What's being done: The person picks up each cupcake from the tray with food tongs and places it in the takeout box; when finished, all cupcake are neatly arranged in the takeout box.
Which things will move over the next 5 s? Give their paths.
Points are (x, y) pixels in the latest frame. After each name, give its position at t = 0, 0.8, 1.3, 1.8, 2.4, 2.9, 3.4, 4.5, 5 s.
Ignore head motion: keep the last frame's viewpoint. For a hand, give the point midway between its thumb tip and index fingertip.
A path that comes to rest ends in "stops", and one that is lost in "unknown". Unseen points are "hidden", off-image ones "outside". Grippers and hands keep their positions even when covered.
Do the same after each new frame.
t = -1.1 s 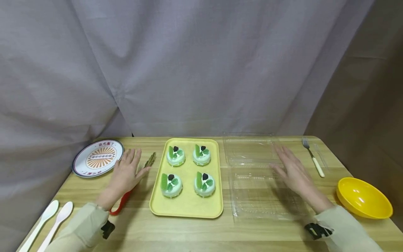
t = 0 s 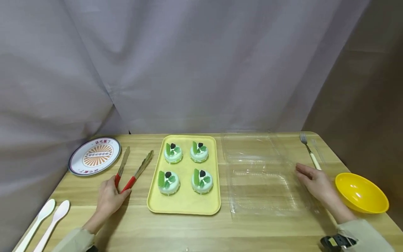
red-handled metal tongs: (128, 173) (127, 154) (139, 163) (133, 183) (133, 186) (136, 186) (136, 187) (214, 178) (250, 187)
green cupcake with berry: (168, 183) (168, 183) (168, 183) (168, 183) (168, 183) (168, 183) (168, 183) (251, 174) (284, 189)
left hand: (132, 184) (129, 165) (139, 173) (134, 187) (132, 188) (134, 188) (135, 188) (210, 180) (248, 187)

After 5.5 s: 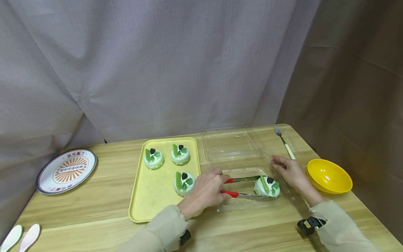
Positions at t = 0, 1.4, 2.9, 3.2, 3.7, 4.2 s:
red-handled metal tongs: (238, 188) (184, 178) (150, 190) (153, 181) (205, 169) (214, 172)
green cupcake with berry: (184, 183) (184, 183) (185, 183) (190, 173) (239, 166) (245, 170)
left hand: (235, 187) (182, 181) (149, 191) (153, 182) (202, 170) (213, 172)

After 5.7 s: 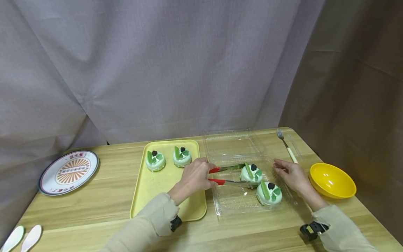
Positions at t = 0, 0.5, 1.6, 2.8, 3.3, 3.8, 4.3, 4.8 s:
red-handled metal tongs: (224, 176) (225, 176) (222, 176) (222, 178) (222, 177) (221, 175) (212, 168) (139, 163)
left hand: (222, 176) (223, 177) (221, 177) (220, 179) (219, 178) (218, 176) (210, 171) (141, 167)

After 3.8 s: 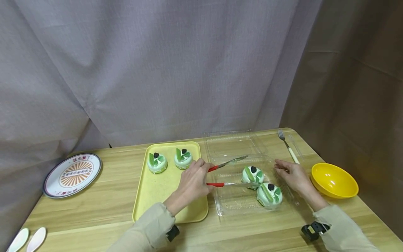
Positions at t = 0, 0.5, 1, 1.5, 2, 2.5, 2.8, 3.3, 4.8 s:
red-handled metal tongs: (223, 176) (214, 169) (141, 165) (121, 172) (123, 170) (126, 171) (122, 174) (147, 174) (213, 188)
green cupcake with berry: (157, 162) (157, 162) (157, 162) (157, 162) (157, 162) (157, 162) (154, 164) (183, 165) (244, 192)
left hand: (219, 177) (212, 171) (143, 168) (122, 175) (124, 172) (126, 173) (123, 176) (146, 177) (211, 188)

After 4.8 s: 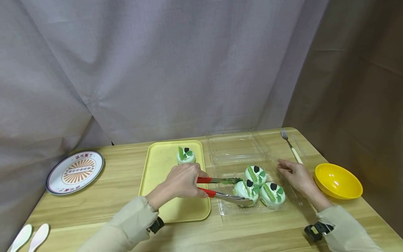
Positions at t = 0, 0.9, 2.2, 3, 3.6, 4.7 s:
red-handled metal tongs: (216, 188) (220, 188) (217, 183) (152, 162) (156, 159) (156, 162)
left hand: (214, 187) (218, 188) (213, 182) (152, 163) (156, 160) (157, 163)

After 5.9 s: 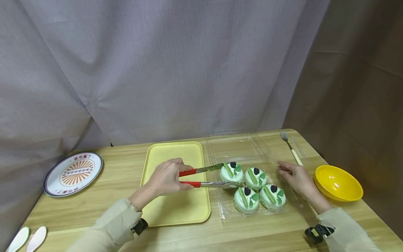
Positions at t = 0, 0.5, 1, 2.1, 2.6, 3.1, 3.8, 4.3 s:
red-handled metal tongs: (201, 177) (205, 176) (208, 174) (209, 172) (209, 171) (208, 173) stops
left hand: (199, 178) (204, 177) (207, 174) (209, 172) (208, 171) (206, 174) stops

